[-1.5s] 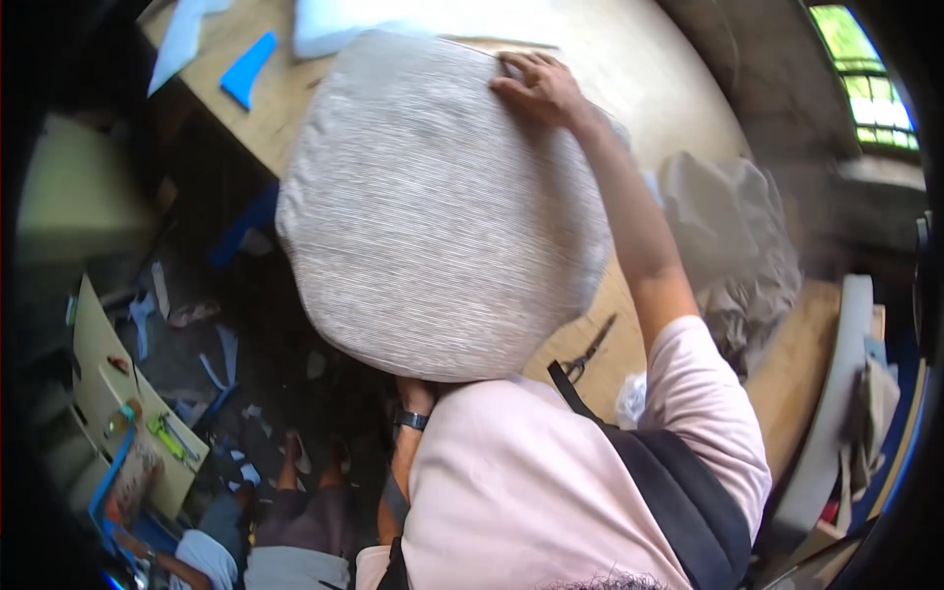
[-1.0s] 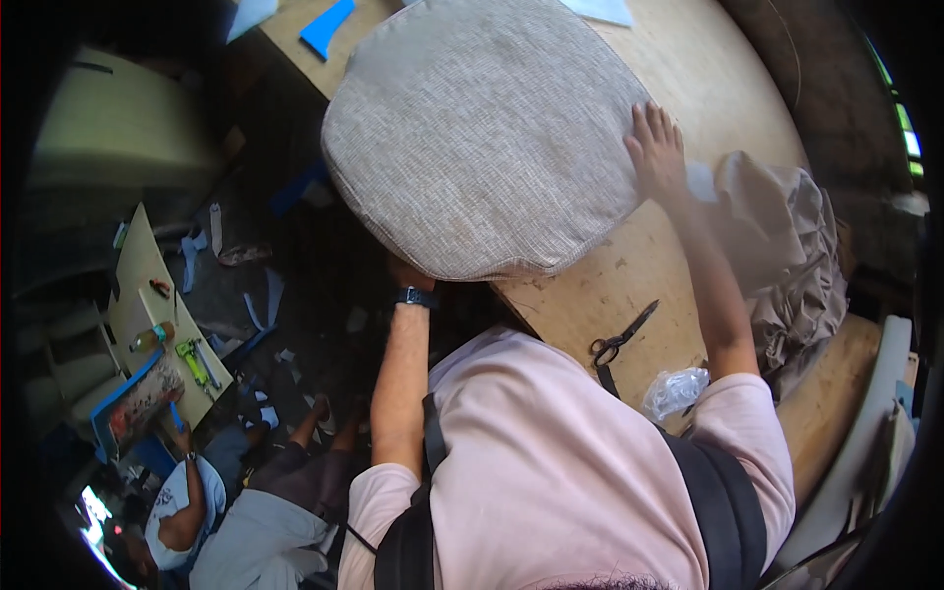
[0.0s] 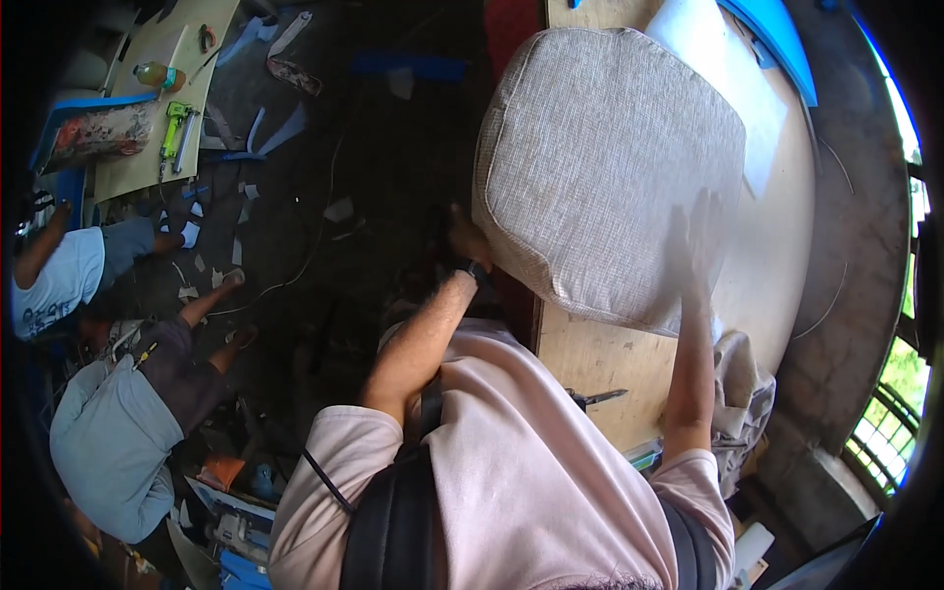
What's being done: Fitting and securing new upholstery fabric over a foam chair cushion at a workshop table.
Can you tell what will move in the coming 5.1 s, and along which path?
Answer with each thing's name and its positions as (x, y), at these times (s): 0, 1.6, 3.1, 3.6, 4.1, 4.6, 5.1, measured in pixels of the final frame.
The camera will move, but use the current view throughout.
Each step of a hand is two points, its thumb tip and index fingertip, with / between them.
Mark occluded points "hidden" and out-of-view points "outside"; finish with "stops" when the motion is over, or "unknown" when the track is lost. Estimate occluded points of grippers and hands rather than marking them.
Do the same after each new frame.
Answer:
beige fabric-covered chair cushion: (608, 177) (591, 213) (537, 183) (605, 160) (601, 149) (584, 145) (592, 149)
left hand: (461, 205)/(487, 210) (471, 134)/(479, 141) (394, 164)/(403, 165) (425, 133)/(447, 139) (445, 161)/(472, 159) (432, 179)/(439, 143) (434, 156)/(455, 156)
right hand: (677, 214)/(706, 192) (659, 210)/(685, 189) (714, 301)/(729, 291) (631, 317)/(642, 305) (705, 250)/(692, 226) (634, 260)/(647, 243) (645, 252)/(651, 238)

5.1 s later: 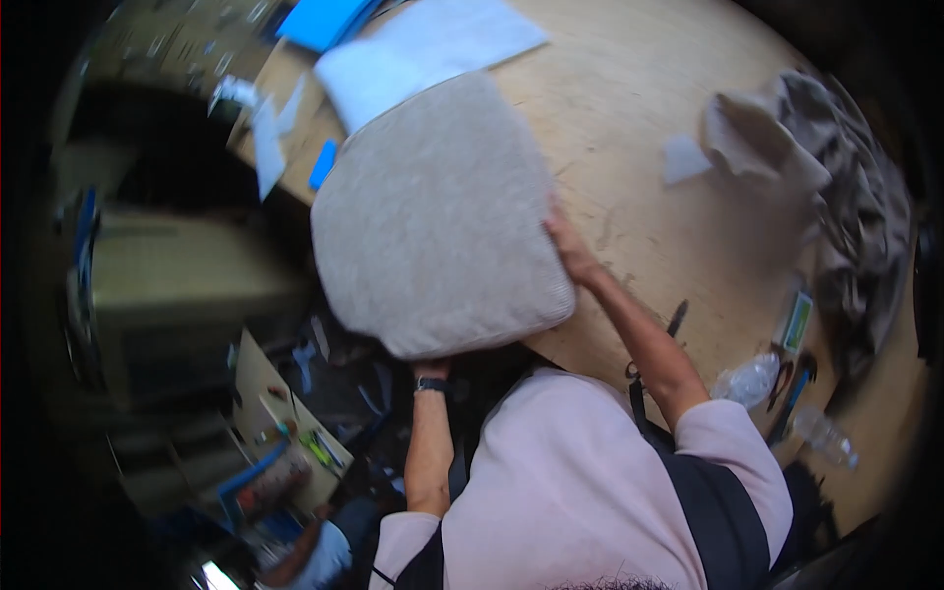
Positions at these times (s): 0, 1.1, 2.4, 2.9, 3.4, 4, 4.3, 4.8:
beige fabric-covered chair cushion: (440, 221) (419, 243) (410, 248) (431, 234) (481, 231) (468, 230) (485, 216) (497, 247)
left hand: (406, 335)/(421, 315) (420, 327)/(422, 306) (432, 324)/(436, 304) (455, 315)/(456, 302) (376, 283)/(378, 273) (473, 375)/(468, 353) (425, 349)/(440, 343) (471, 355)/(480, 334)
right hand: (538, 214)/(544, 189) (419, 351)/(393, 336) (411, 353)/(407, 340) (451, 375)/(452, 355) (629, 192)/(650, 163) (492, 103)/(500, 86) (472, 138)/(469, 96) (533, 101)/(544, 87)

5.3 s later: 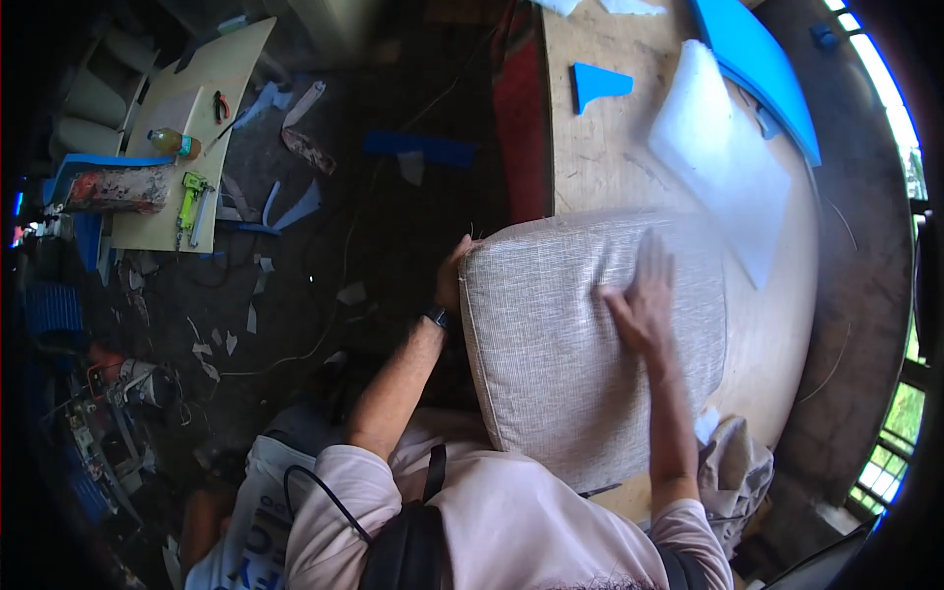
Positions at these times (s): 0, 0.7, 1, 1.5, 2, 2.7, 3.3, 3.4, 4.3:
beige fabric-covered chair cushion: (593, 347) (585, 324) (592, 321) (593, 311) (599, 308) (603, 309) (602, 312) (606, 316) (604, 326)
left hand: (460, 234)/(488, 244) (481, 249)/(492, 258) (493, 242)/(511, 261) (498, 251)/(504, 256) (496, 228)/(516, 241) (503, 249)/(506, 257) (506, 254)/(503, 268) (500, 249)/(490, 262) (508, 235)/(511, 249)
right hand: (599, 289)/(648, 234) (625, 214)/(635, 199) (597, 267)/(608, 236) (529, 296)/(535, 227) (471, 393)/(477, 338) (475, 397)/(481, 357) (477, 396)/(480, 360) (477, 394)/(477, 358) (563, 283)/(593, 229)

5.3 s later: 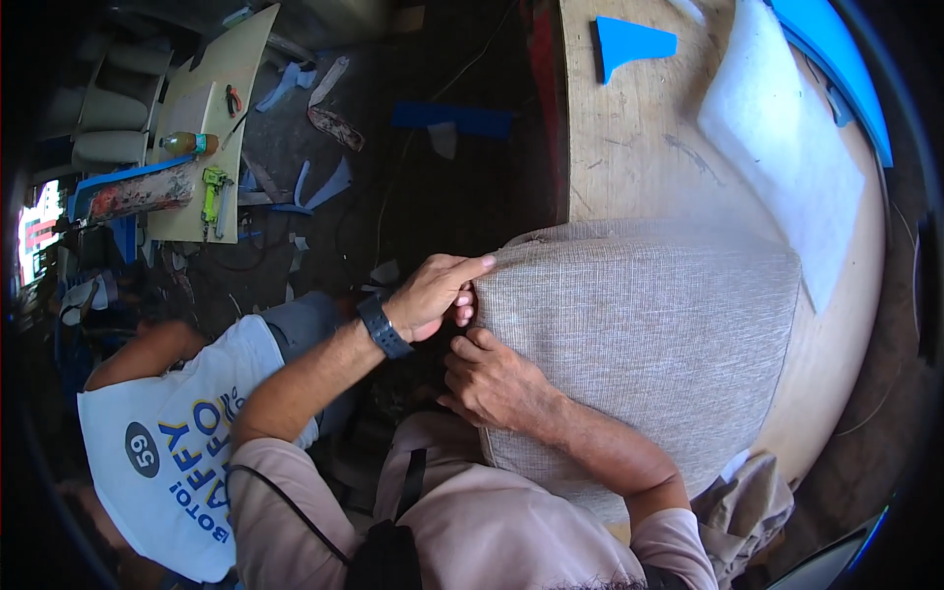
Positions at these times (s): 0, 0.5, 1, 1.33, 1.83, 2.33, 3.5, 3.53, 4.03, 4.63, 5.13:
beige fabric-covered chair cushion: (634, 354) (630, 380) (636, 295) (650, 316) (639, 320) (639, 324) (628, 309) (627, 305) (646, 326) (670, 292) (653, 297)
left hand: (487, 256)/(475, 285) (397, 384)/(413, 378) (492, 263)/(524, 269) (509, 273)/(539, 274) (493, 276)/(509, 285) (468, 338)/(507, 317) (477, 375)/(507, 351) (475, 374)/(505, 348) (489, 293)/(514, 301) (534, 300)/(542, 293) (534, 279)/(558, 288)
right hand: (446, 399)/(465, 381) (732, 323)/(759, 304) (731, 375)/(756, 367) (694, 211)/(712, 171) (515, 358)/(506, 326) (538, 308)/(570, 243) (526, 332)/(545, 277) (526, 331)/(542, 278) (649, 144)/(655, 99) (511, 376)/(498, 356) (527, 343)/(569, 328)

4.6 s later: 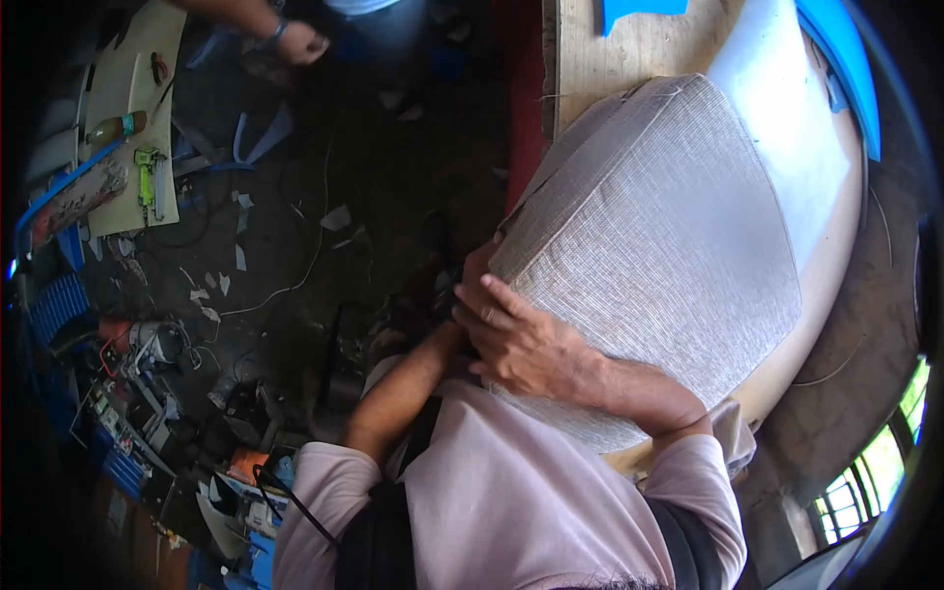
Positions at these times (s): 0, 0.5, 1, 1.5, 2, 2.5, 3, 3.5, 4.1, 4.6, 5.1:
beige fabric-covered chair cushion: (649, 258) (636, 268) (627, 285) (638, 280) (641, 253) (657, 306) (645, 292) (647, 300) (609, 271) (632, 236) (634, 244)
left hand: (505, 260)/(511, 249) (505, 239)/(528, 245) (514, 230)/(529, 234) (520, 229)/(530, 220) (499, 211)/(500, 200) (471, 276)/(479, 245) (514, 284)/(508, 265) (495, 256)/(486, 226) (436, 263)/(477, 248) (468, 239)/(482, 207) (462, 226)/(503, 221)
right hand: (491, 350)/(476, 330) (508, 321)/(552, 304) (520, 311)/(530, 308) (515, 290)/(536, 223) (485, 284)/(516, 228) (505, 274)/(539, 223) (532, 352)/(577, 315) (684, 390)/(698, 360) (673, 354)/(704, 343) (663, 272)/(703, 238) (487, 387)/(490, 350)

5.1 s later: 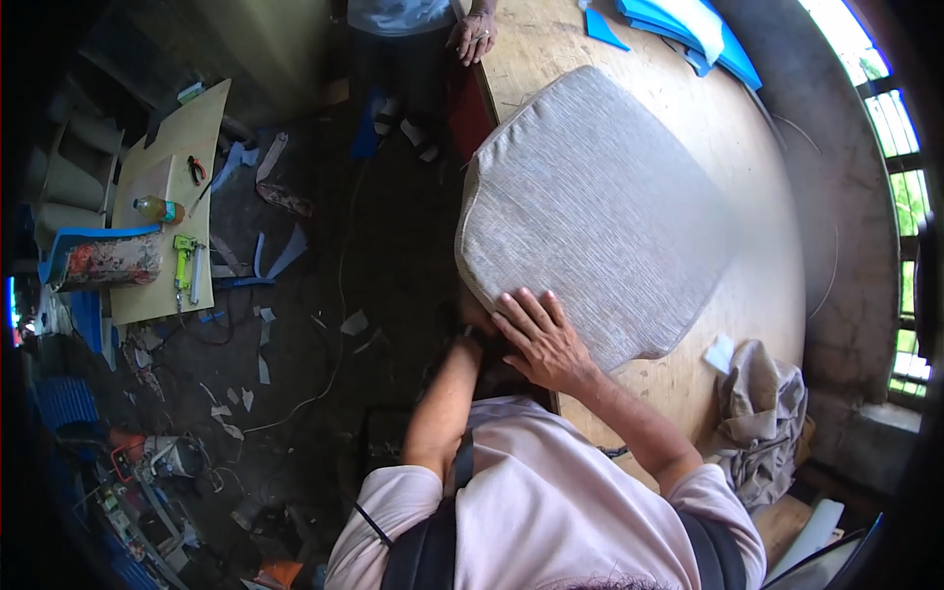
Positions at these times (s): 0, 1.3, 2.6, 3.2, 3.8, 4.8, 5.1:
beige fabric-covered chair cushion: (593, 221) (612, 247) (563, 232) (593, 279) (549, 256) (580, 256) (571, 256)
left hand: (467, 270)/(499, 262) (506, 294)/(498, 271) (457, 350)/(462, 359) (485, 322)/(491, 317) (484, 244)/(487, 237) (511, 274)/(514, 265) (500, 259)/(512, 264)
right hand: (517, 361)/(508, 314) (485, 319)/(495, 271) (685, 237)/(707, 233) (689, 205)/(708, 196) unknown

